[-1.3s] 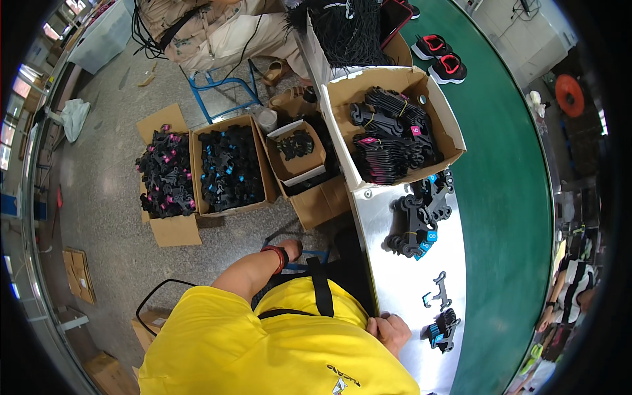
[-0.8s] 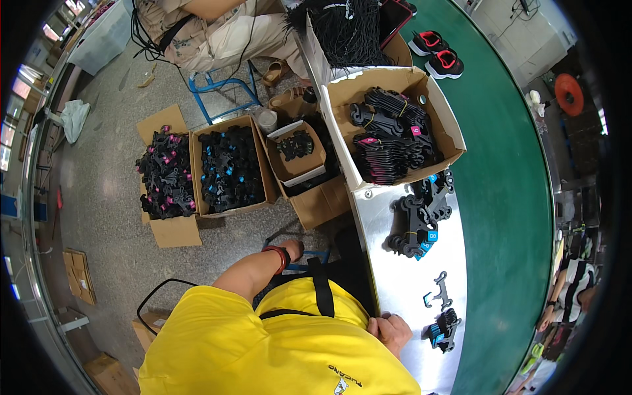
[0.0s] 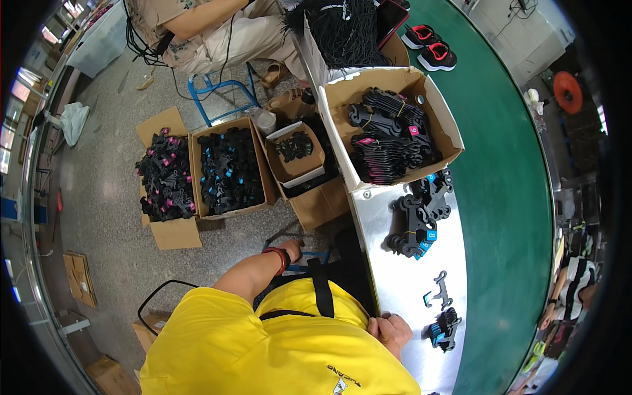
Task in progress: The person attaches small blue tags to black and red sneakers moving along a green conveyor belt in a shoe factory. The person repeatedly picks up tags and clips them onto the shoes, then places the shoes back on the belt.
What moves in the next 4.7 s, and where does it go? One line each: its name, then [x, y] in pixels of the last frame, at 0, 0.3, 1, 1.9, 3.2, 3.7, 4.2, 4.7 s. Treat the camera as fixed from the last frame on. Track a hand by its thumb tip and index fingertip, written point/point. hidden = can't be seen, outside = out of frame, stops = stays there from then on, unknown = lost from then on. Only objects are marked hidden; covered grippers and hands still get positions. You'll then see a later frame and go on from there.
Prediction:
left hand: [298, 254]/[302, 247] [297, 256]/[301, 252] [381, 305]/[385, 302] [397, 309]/[396, 305] [392, 311]/[393, 306] [389, 309]/[395, 305] [377, 297]/[386, 298] [377, 289]/[385, 289]
right hand: [372, 321]/[376, 324] [372, 321]/[376, 325] [374, 318]/[377, 321] [375, 311]/[378, 316] [371, 313]/[376, 321] [367, 313]/[371, 318] [358, 312]/[360, 316] [349, 296]/[351, 302]

